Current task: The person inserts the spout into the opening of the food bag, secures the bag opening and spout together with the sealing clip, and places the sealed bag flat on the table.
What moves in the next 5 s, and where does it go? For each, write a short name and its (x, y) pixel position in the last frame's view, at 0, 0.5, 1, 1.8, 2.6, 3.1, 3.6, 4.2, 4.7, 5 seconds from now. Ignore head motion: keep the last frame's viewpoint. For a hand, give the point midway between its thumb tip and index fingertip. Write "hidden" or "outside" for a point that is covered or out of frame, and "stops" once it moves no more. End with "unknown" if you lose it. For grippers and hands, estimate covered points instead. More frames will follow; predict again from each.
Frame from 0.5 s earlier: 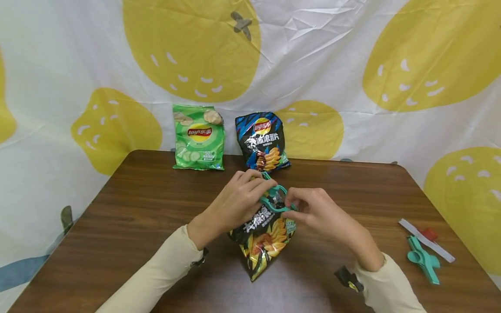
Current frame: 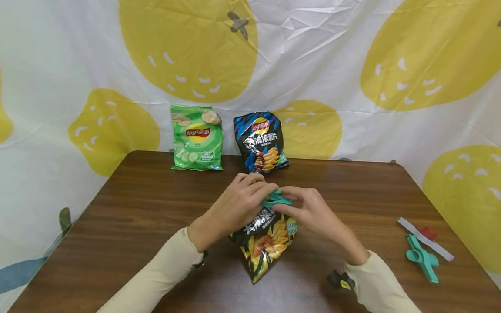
black and yellow chip bag: (265, 238) (263, 236) (261, 228) (263, 230) (270, 237) (267, 239) (268, 241) (268, 242) (277, 229) (276, 227)
teal sealing clip: (274, 202) (269, 199) (263, 193) (262, 192) (269, 195) (270, 197) (270, 199) (270, 200) (282, 191) (286, 194)
teal capped spout: (275, 195) (270, 191) (269, 185) (269, 186) (277, 190) (280, 194) (279, 194) (278, 196) (290, 186) (293, 188)
left hand: (274, 192) (271, 191) (246, 182) (251, 190) (260, 199) (264, 191) (265, 190) (263, 188) (262, 208) (260, 201)
right hand: (273, 199) (272, 197) (273, 193) (273, 193) (269, 191) (270, 195) (269, 195) (267, 195) (279, 187) (293, 202)

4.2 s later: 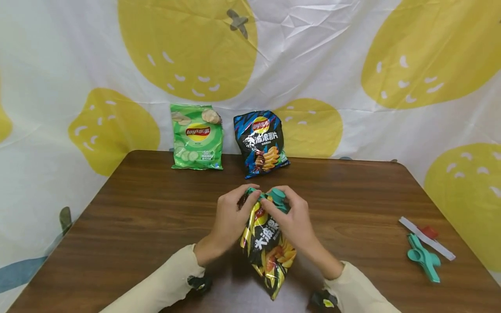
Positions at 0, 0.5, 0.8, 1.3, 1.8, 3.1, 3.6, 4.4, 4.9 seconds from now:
black and yellow chip bag: (268, 242) (278, 228) (277, 227) (291, 233) (311, 207) (332, 180) (337, 181) stops
black and blue chip bag: (261, 143) (261, 143) (261, 143) (261, 143) (261, 143) (261, 143) (261, 143) (257, 149) (260, 155)
teal sealing clip: (270, 199) (282, 190) (287, 193) (301, 199) (328, 179) (346, 158) stops
teal capped spout: (278, 195) (290, 185) (293, 187) (307, 192) (335, 173) (351, 154) stops
left hand: (263, 187) (262, 207) (260, 200) (274, 219) (290, 214) (293, 187) (242, 163) (246, 167) (244, 172)
right hand: (267, 195) (279, 186) (293, 202) (312, 225) (330, 207) (353, 170) (288, 156) (280, 168) (277, 171)

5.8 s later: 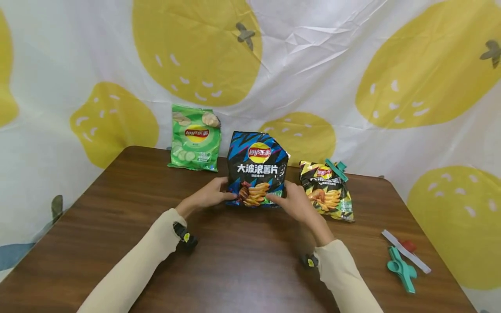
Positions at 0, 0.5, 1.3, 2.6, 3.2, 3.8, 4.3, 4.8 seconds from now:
black and blue chip bag: (257, 170) (264, 200) (264, 208) (265, 207) stops
teal sealing clip: (402, 270) (402, 270) (402, 270) (393, 271) (344, 247) (280, 245) (272, 252) (272, 263)
teal capped spout: (410, 271) (410, 271) hidden hidden (350, 244) (287, 244) (280, 247) (277, 248)
left hand: (243, 187) (243, 219) (244, 230) (244, 229) (235, 226) (269, 238) (258, 244) (255, 260)
right hand: (272, 190) (278, 220) (358, 223) (380, 252) (333, 236) (278, 243) (274, 245) (276, 241)

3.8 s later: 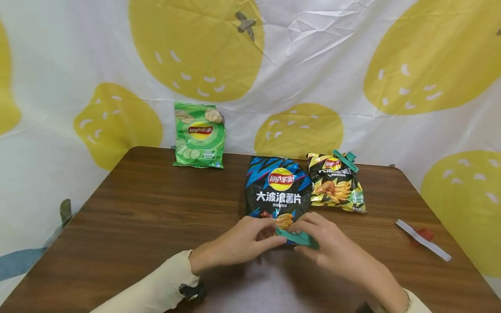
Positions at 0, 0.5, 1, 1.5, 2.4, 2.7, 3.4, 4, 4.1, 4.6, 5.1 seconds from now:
black and blue chip bag: (278, 195) (278, 195) (278, 195) (278, 195) (278, 195) (279, 197) (278, 195) (271, 199) (271, 199) (267, 199) (264, 200)
teal sealing clip: (296, 237) (287, 246) (288, 256) (281, 257) (281, 252) stops
teal capped spout: (304, 237) (295, 239) (292, 241) (288, 250) (319, 185) (318, 164) (314, 159) (301, 168) (298, 168) (294, 168) (291, 169)
left hand: (283, 232) (271, 239) (269, 255) (270, 262) (265, 203) (278, 164) (279, 154) (283, 169) (282, 170) (272, 165) (274, 160)
right hand: (293, 236) (287, 239) (290, 235) (284, 232) (319, 176) (320, 154) (315, 151) (296, 167) (295, 168) (288, 166) (282, 171)

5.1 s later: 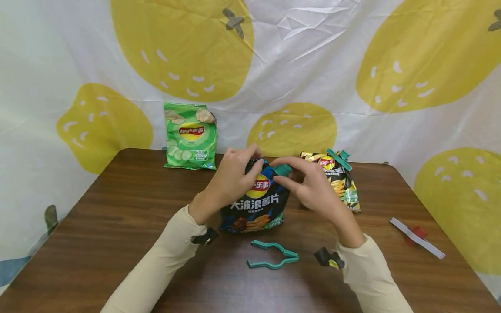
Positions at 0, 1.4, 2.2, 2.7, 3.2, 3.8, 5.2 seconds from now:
black and blue chip bag: (256, 202) (253, 209) (249, 210) (250, 209) (249, 209) (248, 209) (244, 213)
teal sealing clip: (274, 255) (274, 255) (274, 255) (272, 255) (277, 256) (305, 218) (268, 188)
teal capped spout: (282, 170) (275, 175) (270, 176) (270, 178) (269, 177) (266, 176) (269, 178)
left hand: (266, 161) (272, 176) (271, 176) (271, 178) stops
right hand: (274, 172) (269, 166) (283, 201) (281, 262) (285, 261) (308, 226) (267, 178)

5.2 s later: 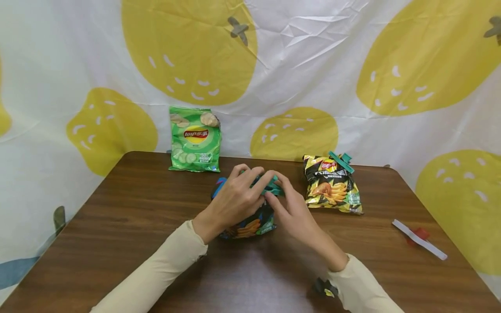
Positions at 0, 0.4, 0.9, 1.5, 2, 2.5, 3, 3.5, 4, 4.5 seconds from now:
black and blue chip bag: (248, 214) (247, 214) (247, 214) (247, 215) (247, 213) (247, 216) (249, 220) (243, 222) stops
teal sealing clip: (272, 189) (271, 187) (272, 187) (273, 188) (269, 184) (264, 183) (264, 185) (258, 185) (258, 189) (257, 191)
teal capped spout: (273, 180) (272, 178) (272, 178) (271, 181) (273, 178) (271, 180) (269, 181) (263, 180) (264, 184) (264, 186)
left hand: (271, 180) (270, 179) (272, 180) (272, 180) (263, 172) (254, 184) (257, 178) (252, 177) (256, 177) (256, 183)
right hand: (271, 180) (270, 180) (270, 179) (267, 182) (270, 180) (268, 182) (268, 184) (264, 192) stops

